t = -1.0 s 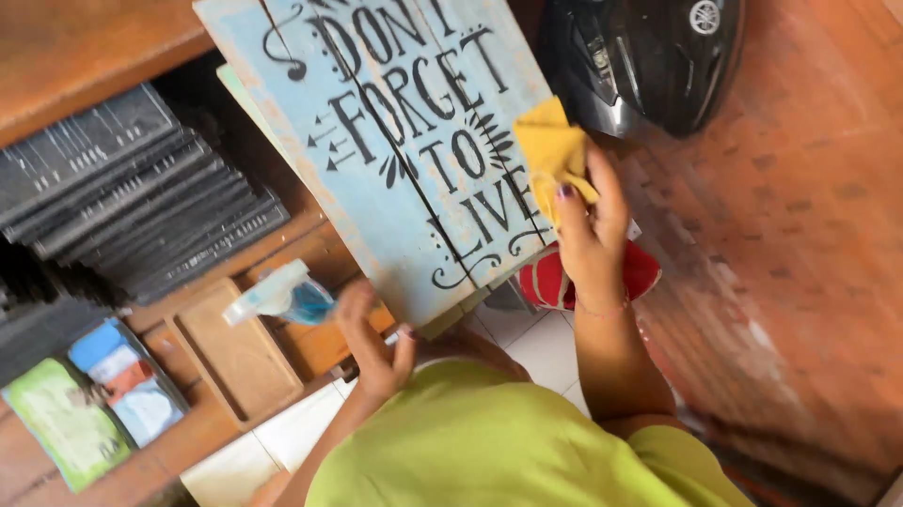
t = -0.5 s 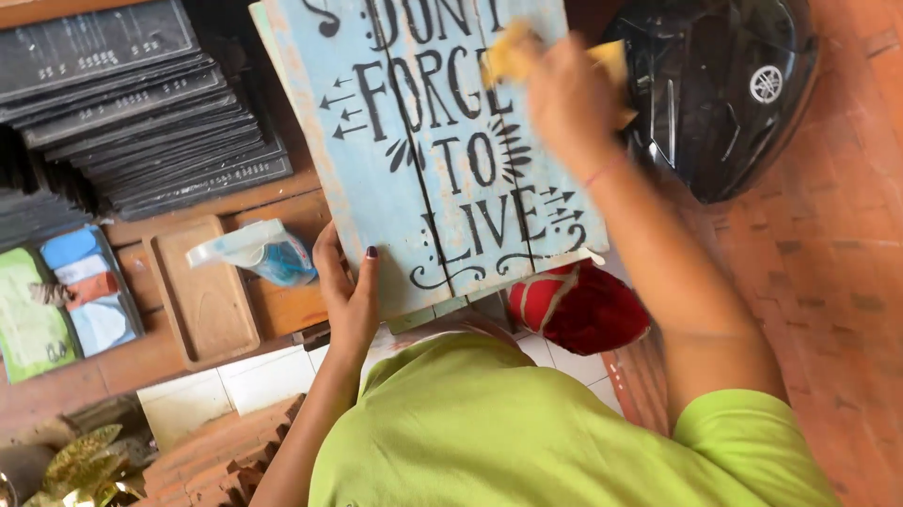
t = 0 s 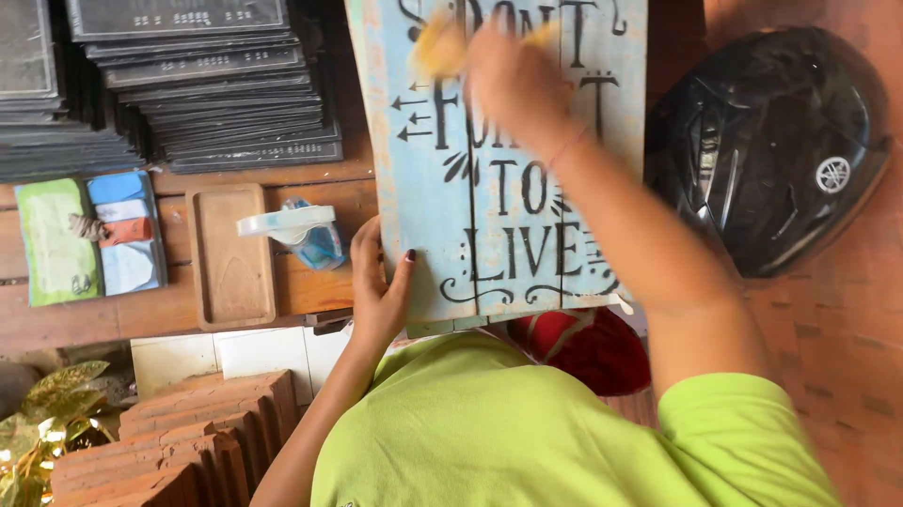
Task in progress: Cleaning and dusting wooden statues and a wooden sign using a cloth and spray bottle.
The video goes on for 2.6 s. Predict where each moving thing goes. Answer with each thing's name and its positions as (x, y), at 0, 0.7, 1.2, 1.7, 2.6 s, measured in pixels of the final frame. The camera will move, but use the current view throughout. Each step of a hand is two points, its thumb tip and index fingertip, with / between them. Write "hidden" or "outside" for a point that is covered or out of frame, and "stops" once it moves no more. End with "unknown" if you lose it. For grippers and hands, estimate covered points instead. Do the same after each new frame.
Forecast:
yellow cloth: (451, 45) (586, 27) (466, 206) (454, 270) (578, 201)
left hand: (409, 254)/(386, 216) (390, 252)/(383, 217) (355, 264)/(375, 215) (367, 263)/(379, 218) (427, 285)/(394, 247)
right hand: (484, 59)/(478, 65) (588, 46)/(594, 36) (485, 225)/(467, 203) (487, 290)/(466, 255) (571, 231)/(582, 194)

